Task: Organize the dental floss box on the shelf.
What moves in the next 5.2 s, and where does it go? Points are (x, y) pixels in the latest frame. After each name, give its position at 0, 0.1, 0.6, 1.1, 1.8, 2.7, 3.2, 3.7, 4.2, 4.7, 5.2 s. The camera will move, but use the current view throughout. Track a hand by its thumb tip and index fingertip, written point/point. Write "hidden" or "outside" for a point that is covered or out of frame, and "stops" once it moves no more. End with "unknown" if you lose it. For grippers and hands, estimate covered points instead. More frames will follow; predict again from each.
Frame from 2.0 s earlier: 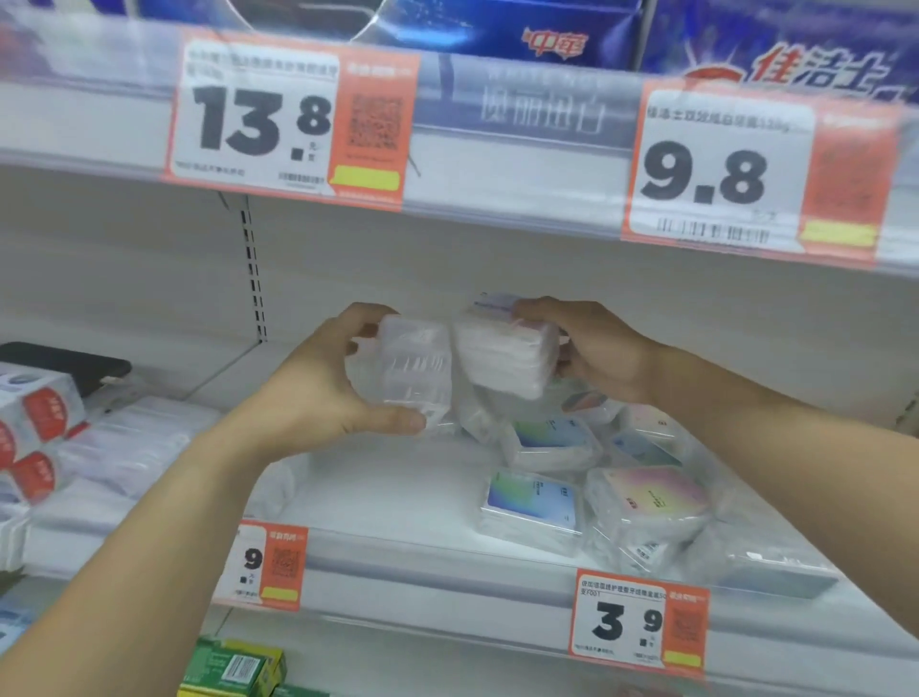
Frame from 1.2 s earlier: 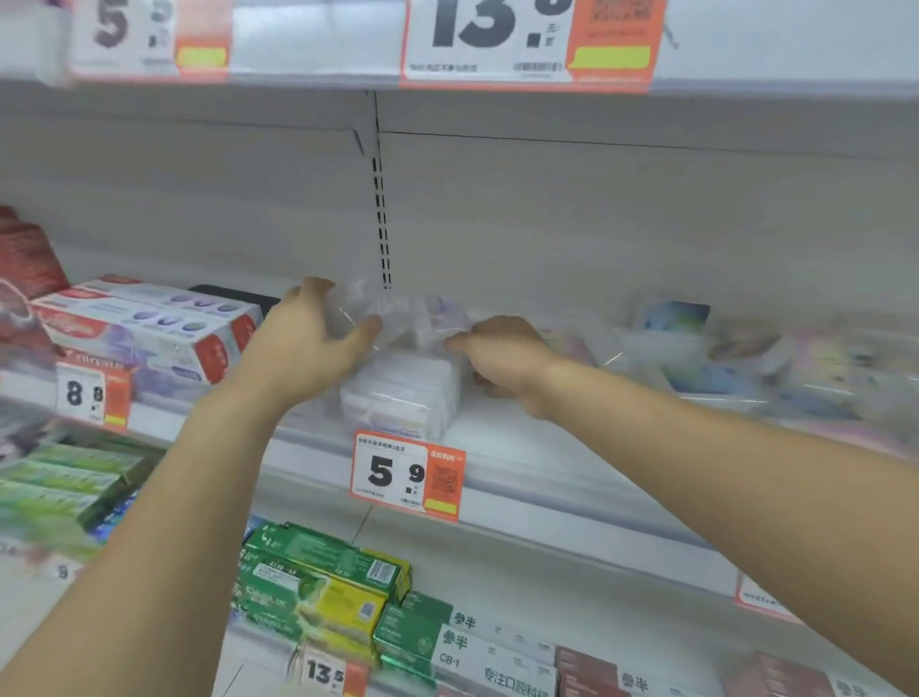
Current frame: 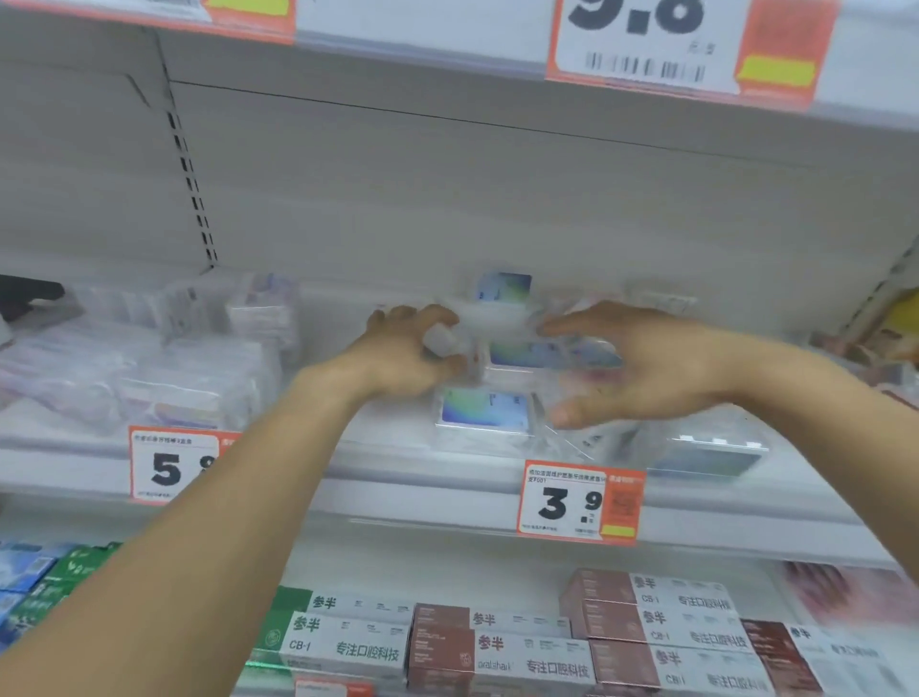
pink-label floss box: (589, 391) (589, 391) (589, 391) (599, 388) (560, 354) (466, 374) (444, 344) (543, 381) (588, 397) (559, 373) (558, 384)
pink-label floss box: hidden hidden hidden (648, 352) (693, 389) (563, 352) (545, 361) (580, 414) (586, 415) (592, 416) (595, 411)
blue-green-label floss box: (485, 417) (485, 417) (485, 417) (485, 417) (485, 417) (485, 417) (485, 417) (477, 409) (469, 401) (461, 394) (438, 368)
clear floss box with barcode label: (442, 342) (442, 345) (473, 355) (452, 330) stops
left hand: (471, 353)/(459, 314) (463, 361)/(458, 323) (484, 365)/(476, 365) (622, 429)/(620, 358) (561, 379)/(545, 315) (481, 401)/(446, 334) (407, 314)/(421, 296) (531, 394)/(505, 347) (575, 420)/(548, 365) (489, 445)/(482, 375) (437, 332)/(445, 334)
right hand: (550, 421)/(529, 326) (601, 458)/(575, 347) (677, 366)/(686, 322) (624, 369)/(648, 327) (692, 426)/(711, 343) (562, 375)/(585, 303) (524, 394)/(551, 327) (588, 450)/(590, 399) (570, 422)/(563, 368) (541, 381)/(546, 338) (544, 426)/(572, 411)

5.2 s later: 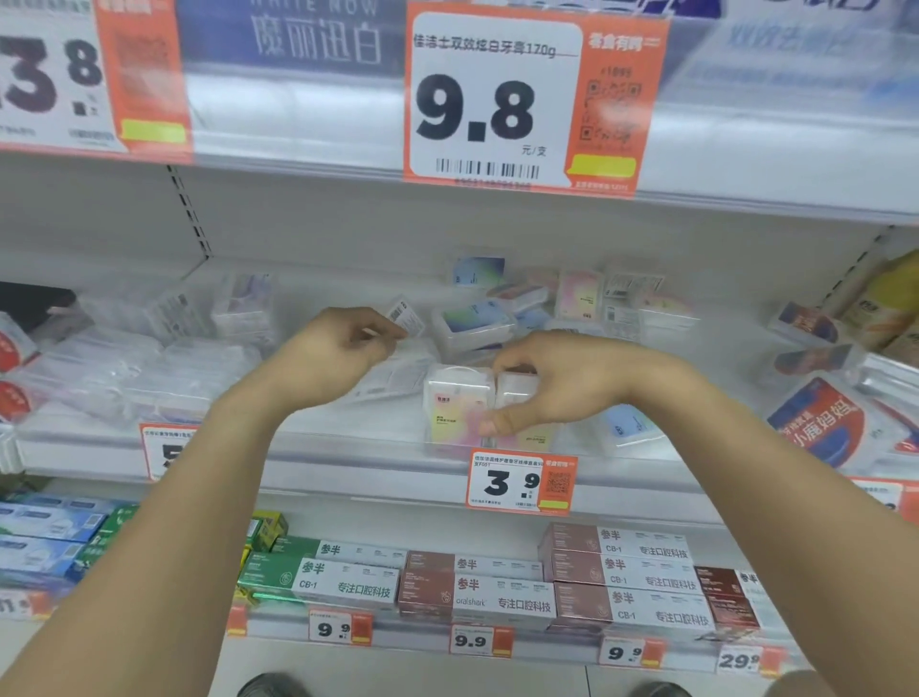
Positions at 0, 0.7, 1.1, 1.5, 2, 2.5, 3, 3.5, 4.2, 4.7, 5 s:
pink-label floss box: (459, 407) (518, 415) (563, 421) (620, 429) (620, 429) (620, 429) (567, 421) (508, 419) (483, 414) (462, 411) (462, 411)
pink-label floss box: (523, 410) (524, 423) (524, 423) (524, 423) (525, 417) (526, 412) (528, 406) (529, 416) (526, 414) (531, 413) (525, 344)
blue-green-label floss box: (391, 371) (565, 337) (648, 391) (607, 327) (640, 359) (597, 409) (596, 419) (603, 423) stops
blue-green-label floss box: (629, 425) (629, 425) (629, 425) (639, 415) (712, 382) (667, 401) (666, 424) (671, 430) (667, 428) (677, 428) (677, 428)
left hand: (393, 335)/(403, 335) (590, 365)/(584, 310) (660, 398)/(628, 314) (600, 340)/(564, 297) (636, 371)/(614, 316) (597, 424)/(593, 363) (565, 417)/(557, 351) (508, 420)/(501, 378) (510, 425)/(509, 389) (543, 375)/(520, 351) (517, 332)/(506, 307)
right hand: (473, 426)/(501, 411) (577, 275)/(560, 285) (668, 358)/(641, 318) (621, 438)/(644, 381) (697, 396)/(703, 373) (653, 422)/(667, 385) (613, 426)/(618, 388) (622, 426)/(620, 390) (622, 424)/(615, 393) (635, 328)/(634, 321) (584, 296)/(584, 271)

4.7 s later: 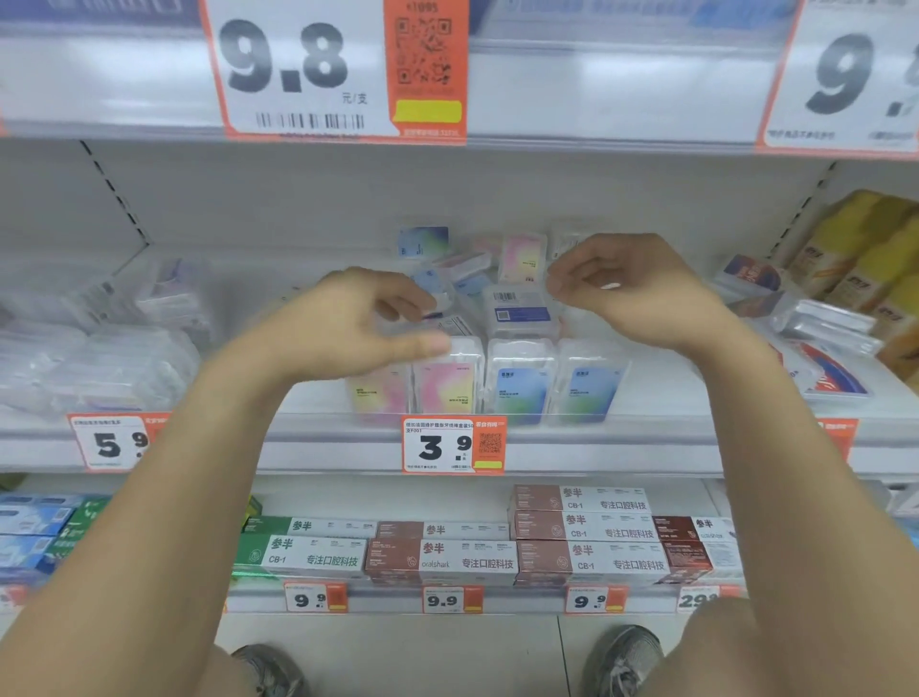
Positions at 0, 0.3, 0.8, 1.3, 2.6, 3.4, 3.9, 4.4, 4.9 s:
pink-label floss box: (448, 377) (435, 308) (468, 266) (452, 379) stops
blue-green-label floss box: (410, 293) (410, 293) (410, 293) (410, 293) (415, 288) (421, 253) (359, 277) (301, 287) (290, 331)
red-and-blue-label floss box: (520, 310) (520, 310) (520, 310) hidden (505, 286) (499, 250) (428, 244) (360, 244) (357, 298)
pink-label floss box: hidden hidden hidden hidden (520, 324) (499, 307) (463, 268) (437, 276) (452, 249)
left hand: (452, 337)/(438, 316) (429, 297)/(418, 272) (399, 394)/(395, 347) (408, 396)/(406, 360) (427, 330)/(408, 284) (445, 299)/(410, 265) (377, 224)/(399, 243) (352, 244)/(365, 233) (341, 305)/(366, 279)
right hand: (548, 286)/(549, 279) (482, 255)/(488, 230) (480, 260)/(496, 222) (446, 385)/(438, 352) (475, 308)/(525, 275) (476, 282)/(502, 270) (432, 280)/(445, 217) (385, 284)/(400, 239) (394, 304)/(481, 216)

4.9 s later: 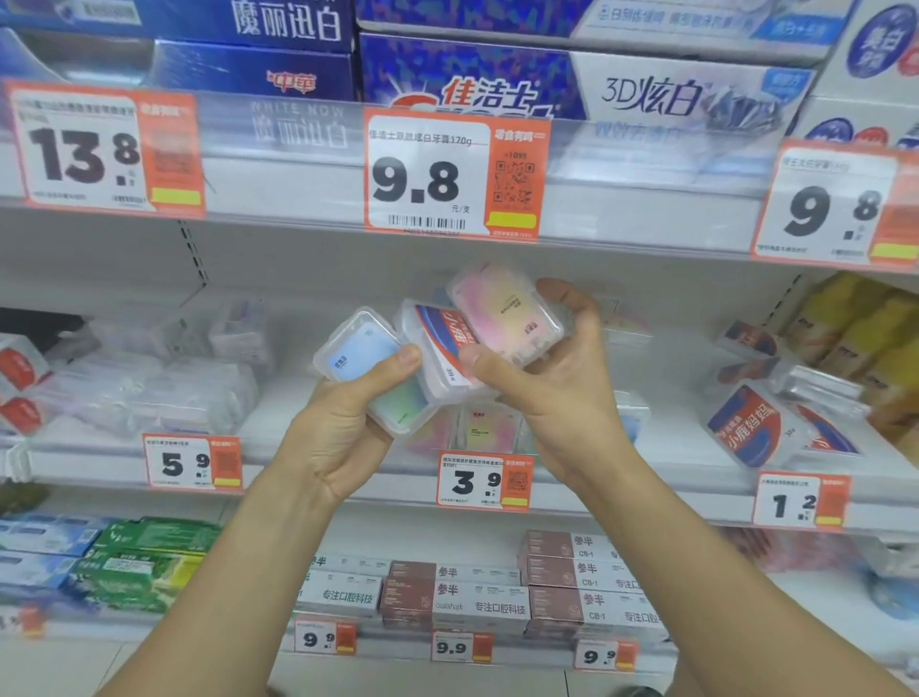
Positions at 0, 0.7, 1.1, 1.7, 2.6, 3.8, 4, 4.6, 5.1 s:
blue-green-label floss box: (376, 371) (443, 312) (443, 353) (420, 367) (383, 390) stops
red-and-blue-label floss box: (447, 349) (534, 339) (563, 336) (784, 380) hidden hidden hidden hidden hidden
pink-label floss box: (505, 312) (545, 288) hidden hidden (566, 372) stops
red-and-blue-label floss box: hidden hidden hidden hidden (450, 353) (767, 357) (765, 361) hidden hidden
left hand: (425, 353)/(426, 330) (486, 274)/(427, 271) (478, 335)/(448, 315) (573, 335)/(560, 335) (422, 356)/(403, 334) (634, 399)/(598, 376) (624, 412)/(598, 386) (565, 425)/(545, 389) (511, 410)/(482, 375)
right hand: (464, 354)/(530, 287) (543, 331)/(545, 275) (562, 317)/(558, 300) (785, 329)/(773, 335) (455, 333)/(463, 327) (776, 337)/(793, 371) (738, 351)/(747, 355) (686, 397)/(673, 373) (625, 342)/(619, 334)

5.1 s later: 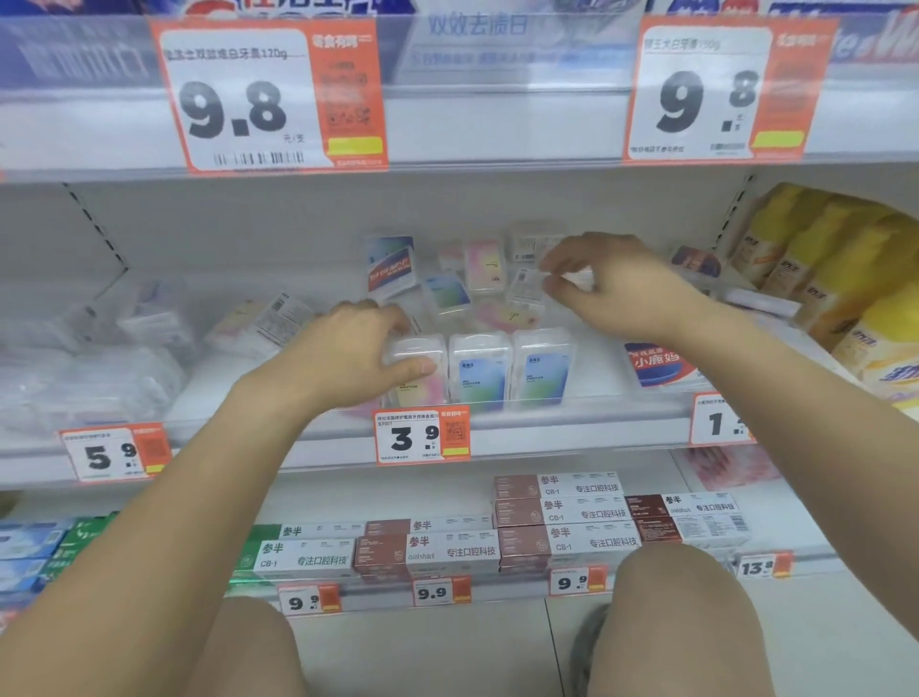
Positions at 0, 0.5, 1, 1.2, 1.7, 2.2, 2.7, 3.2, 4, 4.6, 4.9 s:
blue-green-label floss box: (308, 356) (308, 356) (308, 356) (308, 356) (308, 356) (308, 356) (308, 356) (308, 356) (308, 356) (305, 352) (341, 271)
red-and-blue-label floss box: (391, 270) (391, 270) (383, 247) (393, 243) (695, 284) (638, 326) stops
blue-green-label floss box: hidden hidden (393, 331) (393, 331) (393, 331) (393, 331) (397, 331) (402, 330) (390, 253) (421, 262) (466, 257)
left hand: (434, 361)/(408, 329) (417, 337)/(397, 332) (343, 263)/(318, 242) (382, 241)/(376, 239) (617, 323)/(579, 317) (599, 351)/(584, 327) (479, 298)/(459, 305) (400, 343)/(399, 318) (357, 233)/(384, 270) (318, 354)/(329, 313) (340, 263)/(323, 234)
right hand: (545, 277)/(543, 270) (411, 262)/(431, 267) (382, 250)/(384, 237) (380, 226)/(374, 223) (696, 251)/(691, 253) (659, 338)/(676, 288) (556, 278)/(554, 251) (499, 300)/(520, 257) (392, 242)/(382, 227) (412, 248)/(418, 226) (467, 214)/(481, 221)

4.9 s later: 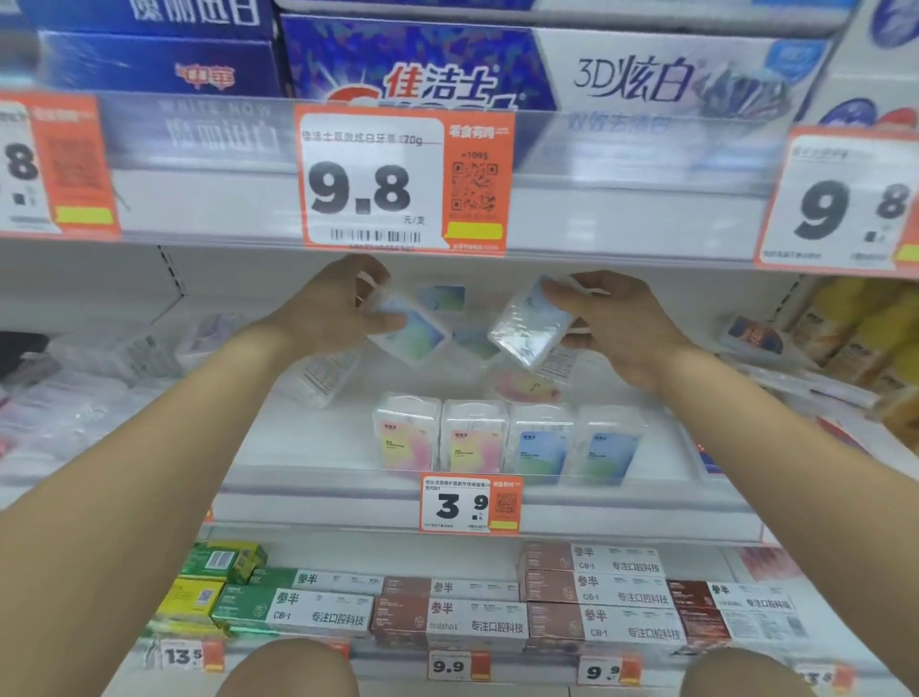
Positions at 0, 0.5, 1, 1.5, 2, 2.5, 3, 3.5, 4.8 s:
blue-green-label floss box: (406, 328) (545, 366) (543, 403) stops
pink-label floss box: (523, 385) (523, 385) (523, 385) (523, 385) (523, 385) (523, 385) (523, 385) (523, 385) (483, 375)
blue-green-label floss box: (533, 322) (607, 364) (603, 408) stops
blue-green-label floss box: (475, 342) (475, 342) (475, 342) (475, 342) (475, 342) (466, 336) (433, 308) (454, 328) (455, 328)
blue-green-label floss box: (442, 297) (442, 297) (442, 297) (442, 297) (442, 297) (442, 297) (439, 306) (435, 314) (424, 289)
clear floss box with barcode label: (329, 374) (329, 374) (329, 374) (329, 374) (329, 374) (339, 371) (349, 367) (354, 362) hidden
left hand: (404, 317)/(389, 287) (560, 350)/(566, 325) (563, 401)/(547, 386) (548, 386)/(528, 402) (489, 410)/(450, 433) (374, 338)/(356, 315) (360, 390)/(344, 331) (365, 374)/(344, 331) (469, 301)/(433, 259)
right hand: (540, 281)/(549, 287) (603, 357)/(604, 331) (603, 398)/(589, 394) (601, 387)/(588, 389) (531, 360)/(529, 358) (458, 352)/(470, 321) (444, 339)/(440, 292) (440, 341)/(440, 292) (482, 365)/(494, 325)

